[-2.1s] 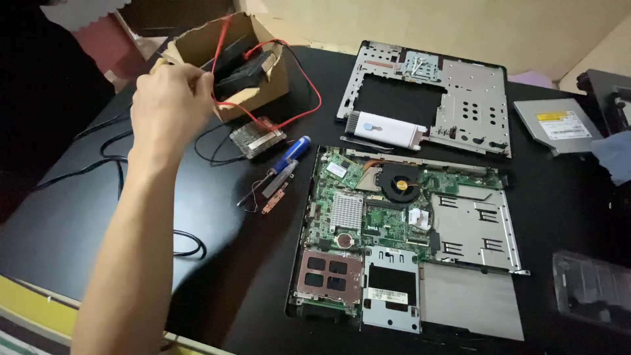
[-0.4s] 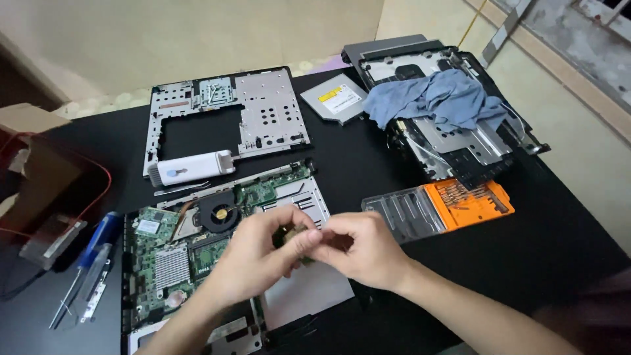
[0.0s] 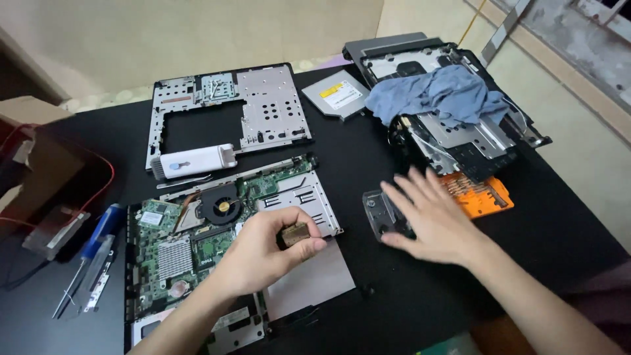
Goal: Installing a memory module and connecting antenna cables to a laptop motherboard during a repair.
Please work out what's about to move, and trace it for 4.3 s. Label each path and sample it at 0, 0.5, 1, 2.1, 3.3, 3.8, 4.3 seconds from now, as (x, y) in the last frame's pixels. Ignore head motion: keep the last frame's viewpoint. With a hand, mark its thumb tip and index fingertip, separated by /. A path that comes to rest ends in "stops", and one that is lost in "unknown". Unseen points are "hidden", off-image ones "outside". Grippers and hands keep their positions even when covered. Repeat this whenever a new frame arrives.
silver optical drive with yellow label: (337, 95) (337, 95) (337, 95) (327, 95) (342, 31) (340, 109) (323, 156)
orange screwdriver bit case with clear lid: (439, 207) (449, 242) (428, 251) stops
left hand: (326, 242)/(317, 242) (310, 236)/(313, 237) (307, 244)/(317, 239) (303, 250)/(311, 246) (308, 256)/(314, 252) (309, 255)/(315, 252) (303, 260)/(315, 252)
right hand: (382, 241)/(384, 182) (469, 229)/(458, 202) (387, 178)/(411, 157) (303, 113)/(329, 81) (344, 27)/(324, 9) (330, 104)/(324, 86) (281, 161)/(300, 127)

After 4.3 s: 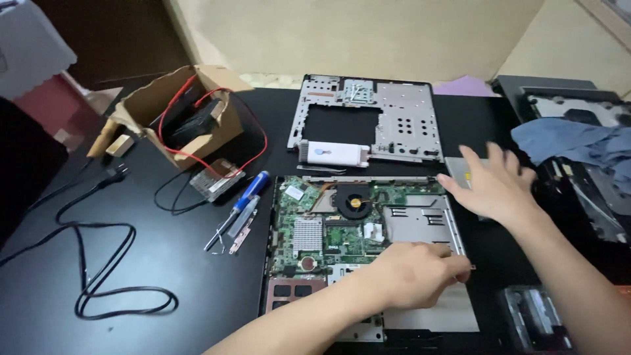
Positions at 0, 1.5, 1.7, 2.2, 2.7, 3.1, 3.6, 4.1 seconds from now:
white cleaning brush: (333, 154) (487, 168) (497, 177) (487, 195) (493, 207) (527, 231) (484, 230) (477, 230)
silver optical drive with yellow label: (473, 182) (487, 189) stops
square green processor chip: hidden hidden hidden hidden (237, 202) (251, 203) hidden hidden
small green circuit module: hidden hidden hidden hidden (239, 184) (253, 188) hidden hidden
left hand: (447, 281)/(459, 277) (318, 235)/(323, 225) (318, 254)/(326, 238) (301, 238)/(321, 226) (224, 172)/(235, 166) (242, 173)/(253, 170) (317, 233)/(316, 228) (313, 234)/(321, 230)
right hand: (437, 176)/(460, 147) (508, 149)/(502, 138) (499, 153)/(484, 147) (490, 161)/(489, 166) (486, 169)/(485, 176) (504, 202)/(503, 190) (455, 235)/(459, 210) (449, 236)/(450, 213)

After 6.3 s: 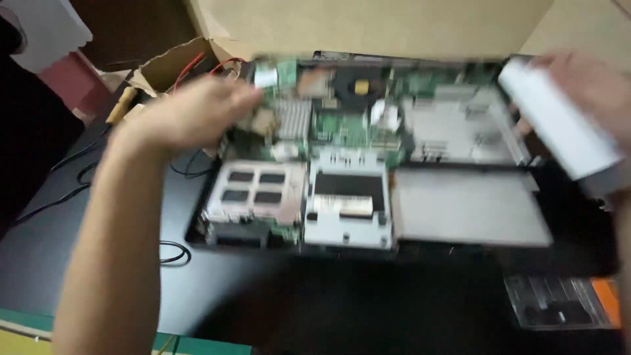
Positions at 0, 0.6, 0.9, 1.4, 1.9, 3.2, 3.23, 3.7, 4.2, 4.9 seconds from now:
white cleaning brush: hidden (471, 212) (464, 179) (412, 180) (390, 205) (391, 199) (392, 199) (414, 169) (415, 167) (416, 182)
laptop base with green motherboard: (380, 153) (361, 220) (357, 214) (360, 207) stops
square green processor chip: (260, 122) (279, 199) (280, 201) (273, 172) (333, 188) (330, 196) (329, 196) hidden hidden hidden
left hand: (260, 91)/(249, 127) (277, 177)/(269, 198) (277, 179)/(269, 199) (268, 153)/(261, 169) (335, 183)/(322, 168) (328, 184)/(334, 179) (328, 184)/(334, 180) (328, 190)/(335, 182) (341, 209)/(348, 202) (340, 211)/(347, 202)

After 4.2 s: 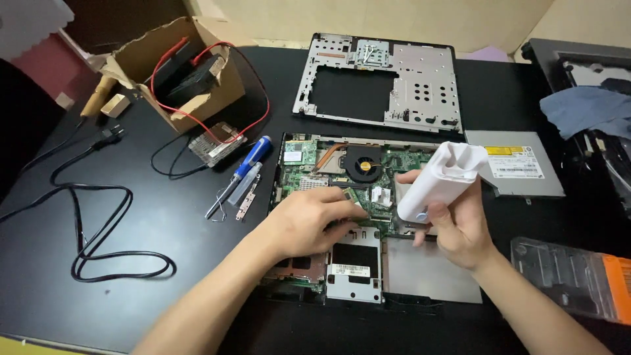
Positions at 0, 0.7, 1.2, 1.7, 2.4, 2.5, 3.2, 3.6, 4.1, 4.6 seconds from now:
white cleaning brush: (439, 184) (439, 201) (458, 185) (480, 172) (476, 177) (474, 176) (561, 153) (549, 163) (551, 174) (551, 174)
blue-handled screwdriver: (242, 172) (242, 172) (243, 171) (245, 171) (257, 163) (256, 166) (282, 172) (278, 155) (217, 132) (217, 152)
green wireless card with white label: (299, 153) (299, 153) (299, 153) (299, 153) (299, 153) (299, 153) (301, 155) (294, 143) (247, 116) (241, 150)
left hand: (352, 224)/(360, 216) (351, 224)/(359, 216) (282, 168)/(278, 156) (232, 162)/(230, 153) (262, 170)/(259, 152) (261, 173)/(259, 153) (308, 173)/(302, 133) (280, 157)/(288, 139) (243, 115)/(233, 125) (231, 151)/(223, 140)
right hand: (436, 199)/(446, 149) (415, 207)/(432, 185) (426, 199)/(440, 174) (459, 180)/(440, 169) (462, 179)/(438, 173) (460, 178)/(437, 171) (543, 172)/(571, 138) (544, 181)/(571, 147) (385, 217)/(381, 185) (354, 221)/(352, 210)

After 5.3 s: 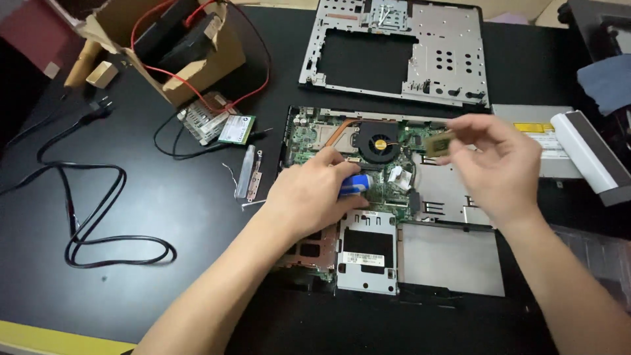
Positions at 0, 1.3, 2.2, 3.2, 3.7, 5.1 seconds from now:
blue-handled screwdriver: (330, 188) (189, 145) (161, 161) stops
green wireless card with white label: (237, 129) (237, 129) (238, 140) (255, 154) (269, 144) (361, 190)
square green processor chip: (440, 144) hidden (479, 160) stops
small green circuit module: (350, 182) hidden (176, 128) stops
perforated metal shield cover: (206, 117) (206, 117) (242, 119) (246, 105) (231, 99) (244, 144)
left hand: (366, 203)/(355, 171) (207, 149)/(181, 135) (257, 144)/(238, 126) (253, 144)/(246, 119) (258, 136)/(245, 97) (340, 198)/(346, 196)
right hand: (448, 145)/(448, 127) (421, 176)/(413, 137) (383, 232)/(362, 192) (392, 213)/(372, 184) (417, 163)/(395, 160) (390, 188)/(386, 189)

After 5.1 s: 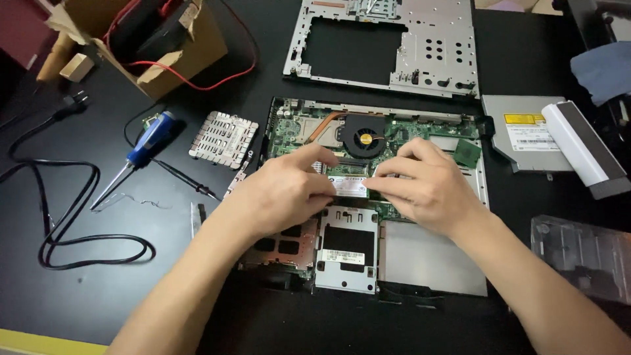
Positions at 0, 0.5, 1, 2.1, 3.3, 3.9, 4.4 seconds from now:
left hand: (325, 195)/(331, 193) (329, 188)/(341, 182) (326, 182)/(330, 173) (336, 200)/(334, 177) (340, 195)/(336, 200) (336, 191)/(338, 191) (335, 194)/(337, 200)
right hand: (377, 184)/(373, 186) (378, 170)/(373, 151) (371, 190)/(367, 160) (365, 196)/(362, 192) (371, 196)/(372, 194) stops

